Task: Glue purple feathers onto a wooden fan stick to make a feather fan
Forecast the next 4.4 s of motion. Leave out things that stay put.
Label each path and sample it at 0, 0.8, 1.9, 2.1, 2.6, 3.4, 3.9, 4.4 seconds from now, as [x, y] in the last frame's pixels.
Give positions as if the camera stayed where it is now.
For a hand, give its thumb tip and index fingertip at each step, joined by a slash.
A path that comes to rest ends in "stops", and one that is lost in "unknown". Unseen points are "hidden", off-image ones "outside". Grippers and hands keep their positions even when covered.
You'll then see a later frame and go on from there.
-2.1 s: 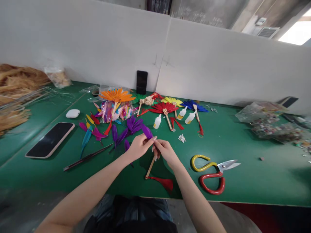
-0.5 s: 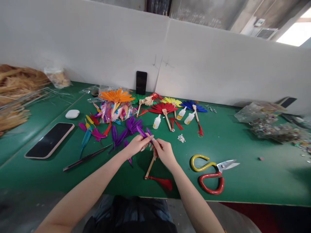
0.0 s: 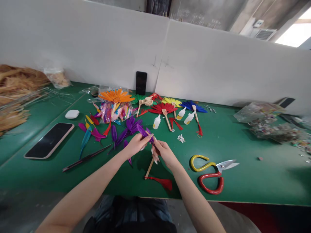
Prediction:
purple feather: [142, 131] [139, 130] [140, 130] [139, 130] [141, 131] [138, 132] [137, 130] [134, 129]
left hand: [153, 136]/[150, 141] [150, 133]/[149, 137] [151, 134]/[147, 140] [151, 134]/[148, 141] [151, 135]/[149, 140] [152, 134]/[148, 143] [151, 133]/[147, 142] [149, 131]/[145, 141]
right hand: [154, 138]/[152, 151] [152, 141]/[150, 143] [151, 143]/[150, 143] [151, 143]/[151, 145] [152, 140]/[152, 144] [154, 138]/[154, 144] [156, 138]/[154, 145] [160, 135]/[161, 144]

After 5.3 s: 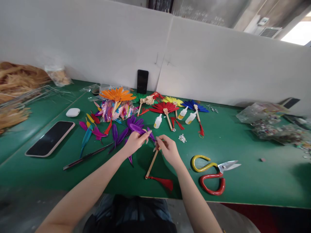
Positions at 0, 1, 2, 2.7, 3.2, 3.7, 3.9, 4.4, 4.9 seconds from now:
purple feather: [138, 129] [136, 129] [137, 130] [135, 128] [133, 126] stops
left hand: [151, 132]/[147, 142] [150, 132]/[146, 142] [151, 133]/[146, 143] [148, 130]/[144, 141] [147, 129]/[143, 139] [147, 128]/[143, 139] stops
right hand: [157, 138]/[157, 144] [159, 140]/[155, 140] [159, 139]/[156, 141] [160, 137]/[154, 138] [159, 139]/[154, 141] [158, 144]/[151, 143] [156, 152]/[148, 151] [154, 155]/[151, 144] [154, 156]/[150, 137]

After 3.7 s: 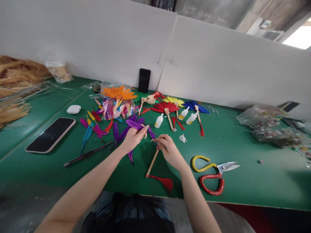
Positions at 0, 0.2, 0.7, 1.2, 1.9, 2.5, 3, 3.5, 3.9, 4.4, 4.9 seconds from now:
purple feather: [134, 124] [135, 125] [135, 125] [134, 124] [134, 124] [133, 123] [137, 125] [139, 127] [139, 127] [138, 126] [147, 132]
left hand: [148, 127]/[145, 137] [149, 127]/[145, 137] [148, 126]/[145, 138] [147, 125]/[144, 137] [147, 125]/[144, 136] [147, 125]/[144, 136] [150, 128]/[145, 139] [151, 131]/[146, 140] [152, 131]/[146, 141] [152, 133]/[145, 140] [158, 138]/[152, 143]
right hand: [159, 143]/[152, 142] [157, 151]/[148, 150] [154, 154]/[152, 143] [154, 154]/[151, 136] [155, 153]/[153, 138] [155, 155]/[151, 135] [179, 153]/[172, 151] [179, 155]/[177, 161] [181, 155]/[178, 157] [160, 152]/[163, 139] [151, 160]/[163, 140]

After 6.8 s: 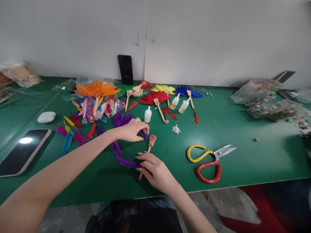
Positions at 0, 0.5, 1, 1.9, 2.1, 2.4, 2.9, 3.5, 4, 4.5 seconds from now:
purple feather: [129, 164] [129, 167] [129, 167] [130, 166] [130, 167] [131, 167] [132, 167] [158, 149] [137, 145] [137, 133]
left hand: [145, 139]/[147, 135] [146, 142]/[140, 141] [147, 141]/[141, 139] [145, 139]/[143, 139] [146, 139]/[144, 140] [146, 139]/[143, 141] [147, 138]/[145, 136] [131, 127]/[132, 132] [144, 146]/[141, 154] [143, 134]/[136, 143]
right hand: [139, 169]/[138, 171] [140, 171]/[138, 173] [141, 171]/[138, 173] [140, 171]/[138, 175] [140, 171]/[139, 175] [141, 171]/[138, 176] [141, 172]/[139, 176] [161, 161]/[156, 162] [147, 159]/[146, 159] [145, 164]/[156, 140]

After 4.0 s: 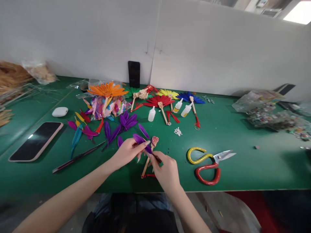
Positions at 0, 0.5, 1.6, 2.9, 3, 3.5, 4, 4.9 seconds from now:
purple feather: [141, 142] [142, 131] [142, 131] [143, 133] [143, 133] [143, 132] [147, 130] [145, 132]
left hand: [149, 142]/[145, 150] [147, 133]/[140, 140] [149, 133]/[141, 140] [136, 123]/[134, 130] [136, 122]/[134, 126] [144, 124]/[139, 127] [148, 121]/[143, 124] [146, 123]/[140, 127]
right hand: [151, 154]/[149, 155] [147, 160]/[159, 139] unknown

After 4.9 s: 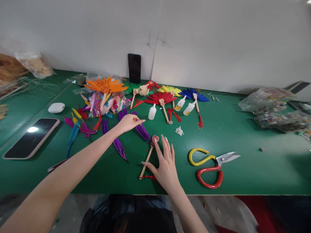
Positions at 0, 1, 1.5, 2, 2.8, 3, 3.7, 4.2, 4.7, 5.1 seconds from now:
left hand: [146, 122]/[140, 125] [148, 124]/[144, 126] [148, 125]/[142, 128] [147, 126]/[142, 128] [143, 128]/[138, 130] [143, 127]/[138, 130] [143, 125]/[138, 129] [143, 126]/[137, 129] [140, 118]/[138, 122] [122, 119]/[122, 122]

